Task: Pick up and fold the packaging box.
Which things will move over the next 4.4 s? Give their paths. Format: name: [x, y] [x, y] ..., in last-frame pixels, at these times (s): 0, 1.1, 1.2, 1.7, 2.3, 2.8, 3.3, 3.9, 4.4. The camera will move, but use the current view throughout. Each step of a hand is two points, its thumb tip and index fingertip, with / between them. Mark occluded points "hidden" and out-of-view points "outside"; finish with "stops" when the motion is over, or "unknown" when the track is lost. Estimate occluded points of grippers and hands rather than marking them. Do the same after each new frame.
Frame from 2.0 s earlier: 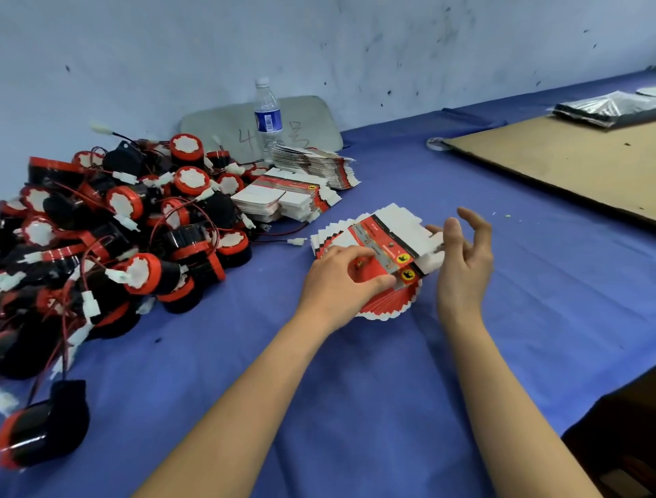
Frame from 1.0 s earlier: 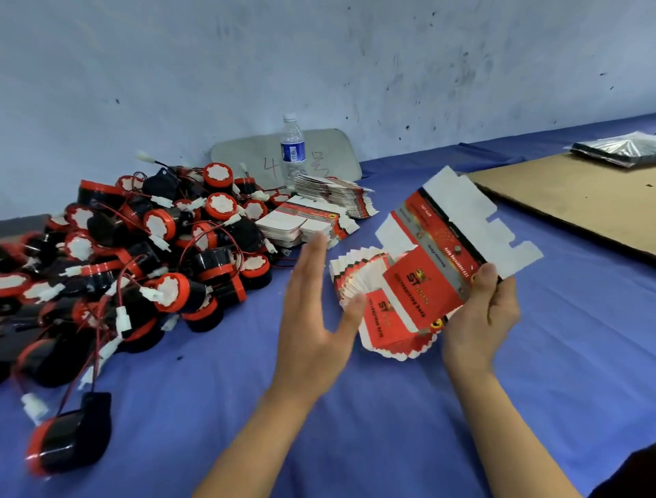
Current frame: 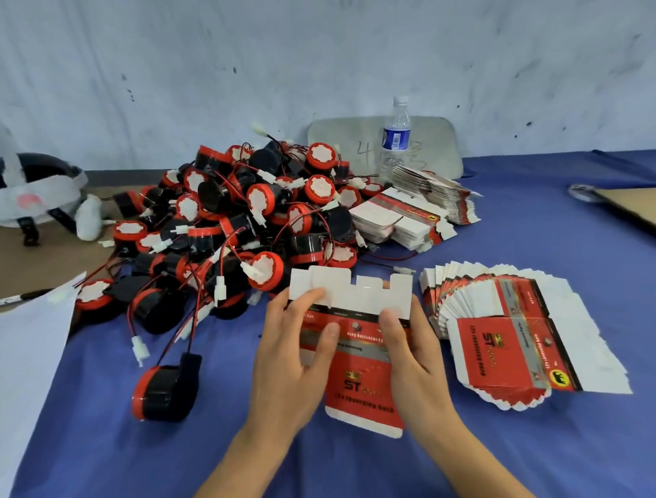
red and white packaging box: [354, 344] [354, 365] [349, 374] [360, 350] [358, 351] [359, 334] [343, 343] [350, 348] [354, 355]
left hand: [338, 323]/[331, 286] [329, 325]/[301, 282] [317, 318]/[276, 280] [362, 339]/[282, 265] [369, 353]/[335, 285] [381, 362]/[281, 281] [314, 337]/[316, 282] [320, 332]/[324, 286] [326, 339]/[352, 304]
right hand: [377, 311]/[368, 294] [332, 343]/[336, 295] [332, 353]/[309, 347] [390, 296]/[368, 278] [367, 305]/[391, 259] [384, 308]/[367, 279] [359, 323]/[366, 273] [370, 317]/[366, 286] [375, 312]/[351, 306]

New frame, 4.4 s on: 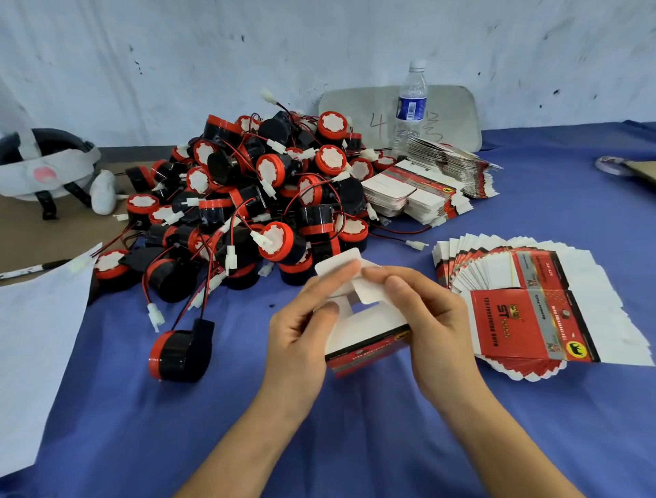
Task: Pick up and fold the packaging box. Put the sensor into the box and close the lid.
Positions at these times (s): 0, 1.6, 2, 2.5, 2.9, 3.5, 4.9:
red and white packaging box: [364, 320] [341, 331] [342, 335] [353, 325] [333, 344] [373, 334] [348, 320]
right hand: [386, 278]/[362, 271] [370, 333]/[341, 256] [364, 328]/[344, 275] [400, 306]/[362, 272] [389, 282]/[333, 300] [439, 258]/[419, 301] [278, 262]/[260, 205]

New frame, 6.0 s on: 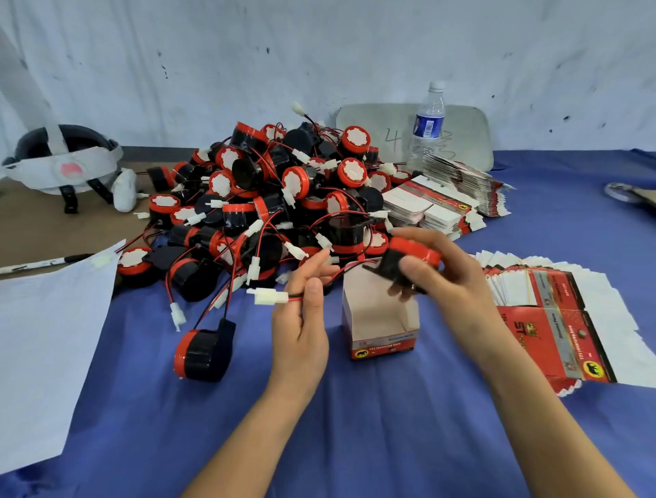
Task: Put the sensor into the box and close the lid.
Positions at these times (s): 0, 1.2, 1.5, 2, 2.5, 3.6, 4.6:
red and white packaging box: [379, 318] [379, 318] [382, 325] [380, 316] [378, 321] [373, 334] [365, 309]
black and red wired sensor: [408, 263] [392, 317] [393, 311] [384, 321] [382, 330] [383, 332] hidden
left hand: [313, 279]/[327, 250] [364, 298]/[367, 272] [364, 299]/[367, 286] [372, 309]/[379, 295] [350, 292]/[356, 283] [359, 318]/[359, 317] [355, 327]/[353, 325]
right hand: [402, 259]/[394, 235] [396, 315]/[368, 308] [380, 316]/[383, 288] [377, 306]/[381, 301] [380, 307]/[387, 319] [374, 289]/[370, 286] [360, 289]/[381, 311]

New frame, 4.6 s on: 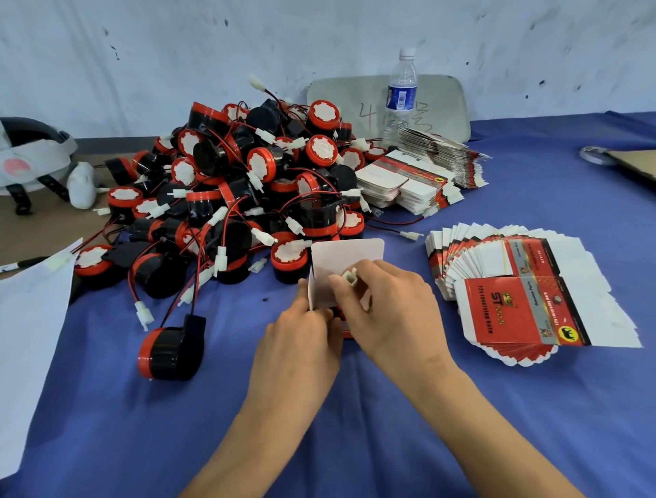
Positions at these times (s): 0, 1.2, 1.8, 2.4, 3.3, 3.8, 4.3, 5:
red and white packaging box: [340, 293] [357, 280] [360, 287] [359, 300] [356, 305] [358, 309] [371, 298] [359, 308]
left hand: [331, 312]/[330, 310] [342, 325]/[336, 330] [338, 289]/[353, 264] [339, 298]/[356, 280] [332, 298]/[337, 297] [334, 299]/[343, 292] [380, 327]/[386, 303] [349, 309]/[342, 289]
right hand: [330, 273]/[354, 293] [341, 304]/[325, 308] [350, 313]/[335, 303] [380, 286]/[373, 258] [356, 271]/[347, 260] [357, 287]/[346, 263] [379, 270]/[367, 252] [361, 310]/[352, 291]

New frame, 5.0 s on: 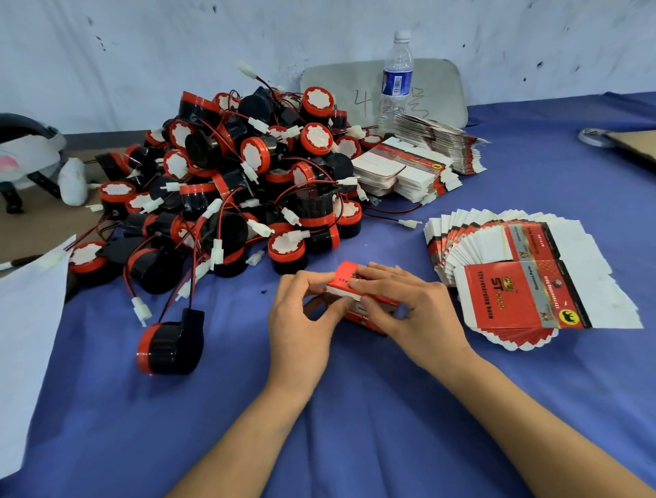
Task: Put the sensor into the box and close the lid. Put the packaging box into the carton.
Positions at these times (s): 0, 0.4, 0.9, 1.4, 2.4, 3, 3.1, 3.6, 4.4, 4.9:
red and white packaging box: [359, 298] [357, 294] [353, 294] [358, 290] [366, 329] [375, 335] [391, 343] outside hidden hidden
red and white packaging box: [542, 295] [542, 295] [542, 295] [542, 295] [542, 295] [542, 295] [542, 295] [542, 295] [527, 294] [520, 293]
left hand: [348, 298]/[341, 278] [335, 287]/[337, 275] [328, 282]/[330, 286] [333, 292]/[344, 259] [351, 299]/[355, 300] [361, 300]/[370, 310] [375, 304]/[388, 309] [374, 293]/[401, 288] [365, 289]/[389, 276] [366, 292]/[389, 278]
right hand: [361, 299]/[351, 280] [359, 297]/[349, 278] [364, 315]/[335, 277] [356, 316]/[361, 265] [365, 304]/[372, 303] [374, 308]/[377, 313] [392, 312]/[398, 318] outside [541, 309]/[511, 274] [552, 308]/[519, 265]

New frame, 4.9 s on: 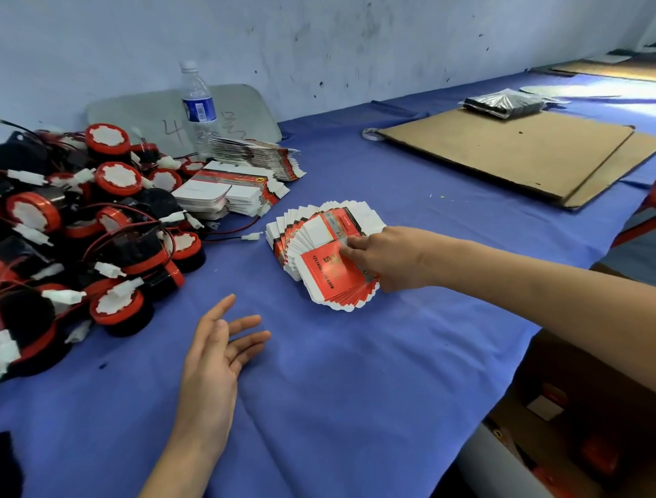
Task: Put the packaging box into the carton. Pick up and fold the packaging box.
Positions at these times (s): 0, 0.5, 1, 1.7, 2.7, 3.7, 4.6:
red and white packaging box: [348, 264] [341, 233] [336, 159] [203, 308] [215, 306] [199, 323] [195, 318]
left hand: [219, 315]/[238, 293] [218, 317]/[238, 296] [228, 307]/[211, 282] [212, 312]/[153, 289] [213, 326]/[230, 302] [196, 308]/[106, 283] [149, 306]/[133, 277]
right hand: [372, 267]/[343, 243] [373, 240]/[349, 224] [368, 179]/[351, 157] [199, 326]/[161, 311] [219, 293]/[232, 246] [192, 311]/[160, 329] [252, 292]/[205, 242]

